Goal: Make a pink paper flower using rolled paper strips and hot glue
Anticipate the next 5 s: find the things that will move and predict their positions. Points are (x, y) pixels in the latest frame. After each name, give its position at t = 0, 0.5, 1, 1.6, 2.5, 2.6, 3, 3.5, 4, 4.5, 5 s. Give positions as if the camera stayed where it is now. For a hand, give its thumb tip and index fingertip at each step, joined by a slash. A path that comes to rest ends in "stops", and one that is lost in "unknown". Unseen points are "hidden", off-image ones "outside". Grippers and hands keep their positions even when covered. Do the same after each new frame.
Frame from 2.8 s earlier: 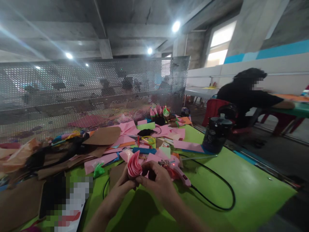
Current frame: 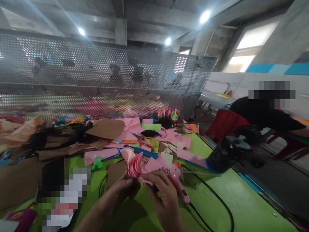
left hand: (132, 179)/(140, 176) (131, 177)/(139, 176) (131, 174)/(142, 172) (132, 176)/(138, 179) (132, 173)/(140, 166) (131, 172)/(140, 165) (128, 170)/(138, 163) (127, 170)/(137, 164) (128, 171)/(137, 165) (129, 172)/(137, 167) (132, 175)/(138, 165)
right hand: (147, 184)/(140, 176) (148, 185)/(141, 176) (148, 185)/(141, 176) (146, 187)/(138, 181) (145, 188)/(137, 179) (145, 189)/(137, 179) (160, 178)/(155, 172) (150, 195)/(140, 189) (141, 196)/(131, 186) (141, 196)/(132, 186) (140, 194)/(132, 183)

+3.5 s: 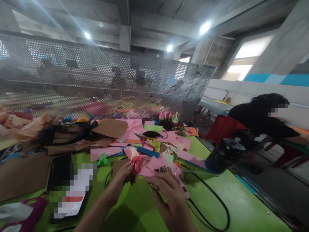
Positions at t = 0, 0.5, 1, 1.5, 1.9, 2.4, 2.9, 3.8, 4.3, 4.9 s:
left hand: (133, 164)/(141, 161) (134, 165)/(142, 161) (135, 166)/(142, 163) (138, 169)/(142, 161) (137, 170)/(141, 162) (138, 171)/(141, 163) (138, 172)/(142, 161) (138, 173)/(143, 165) (138, 174)/(143, 167) (139, 173)/(144, 162)
right hand: (154, 187)/(146, 181) (146, 188)/(138, 178) (146, 187)/(138, 179) (145, 186)/(138, 176) (145, 188)/(138, 178) (148, 190)/(139, 181) (146, 187)/(138, 176) (151, 189)/(143, 179) (173, 185)/(169, 181) (147, 192)/(138, 182)

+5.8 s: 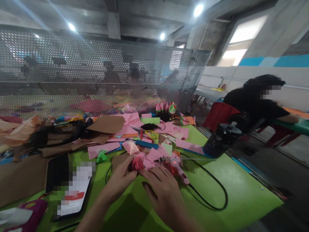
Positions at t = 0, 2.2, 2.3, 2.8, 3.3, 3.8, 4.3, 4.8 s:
pink swirled paper flower: (138, 162) (132, 161) (131, 160) (130, 159) (131, 159) stops
pink hot glue gun: (174, 165) (185, 163) (183, 165) (158, 171) (155, 168) stops
left hand: (137, 171)/(142, 158) (132, 166)/(136, 164) (131, 166)/(134, 163) (129, 164)/(134, 160) (129, 163)/(134, 160) (130, 163)/(134, 162) (131, 162)/(135, 159) (130, 162)/(134, 157)
right hand: (147, 182)/(137, 170) (182, 169)/(180, 168) (178, 179)/(174, 170) (158, 181)/(156, 183) (156, 178)/(160, 186) (156, 177)/(163, 188) (156, 177)/(162, 187) (157, 177)/(160, 184)

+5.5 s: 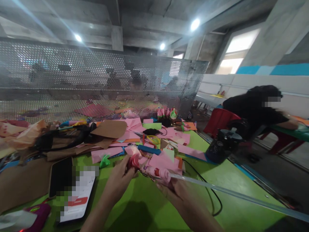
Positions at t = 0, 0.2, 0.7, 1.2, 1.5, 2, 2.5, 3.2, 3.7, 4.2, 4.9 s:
pink hot glue gun: (157, 172) (162, 172) (177, 169) (178, 172) stops
left hand: (134, 167)/(138, 163) (134, 167)/(138, 162) (135, 167)/(137, 164) (137, 168)/(138, 163) (137, 170)/(139, 162) (136, 176)/(141, 161) (136, 172)/(139, 159) (137, 172)/(140, 159) (138, 169)/(140, 158) (138, 170)/(140, 159) (138, 170)/(140, 156)
right hand: (159, 182)/(162, 188) (162, 181)/(164, 189) (179, 172)/(184, 180) (152, 171)/(148, 170) (143, 169)/(138, 168) (144, 167)/(141, 167) (141, 165)/(136, 161) (142, 164)/(140, 164) (142, 165)/(138, 165) (141, 165)/(137, 167) (144, 166)/(138, 168)

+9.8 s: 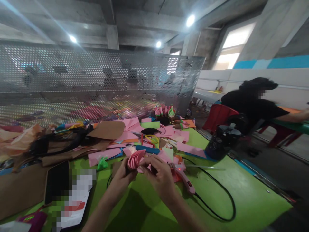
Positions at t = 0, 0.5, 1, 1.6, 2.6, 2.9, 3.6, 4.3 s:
left hand: (137, 169)/(137, 158) (140, 171)/(139, 160) (138, 171)/(138, 159) (137, 172)/(137, 158) (136, 170)/(136, 154) (142, 171)/(141, 155) stops
right hand: (143, 168)/(139, 166) (142, 168)/(138, 169) (141, 169)/(136, 170) (141, 168)/(139, 168) (141, 166)/(142, 155) (140, 169)/(141, 158) stops

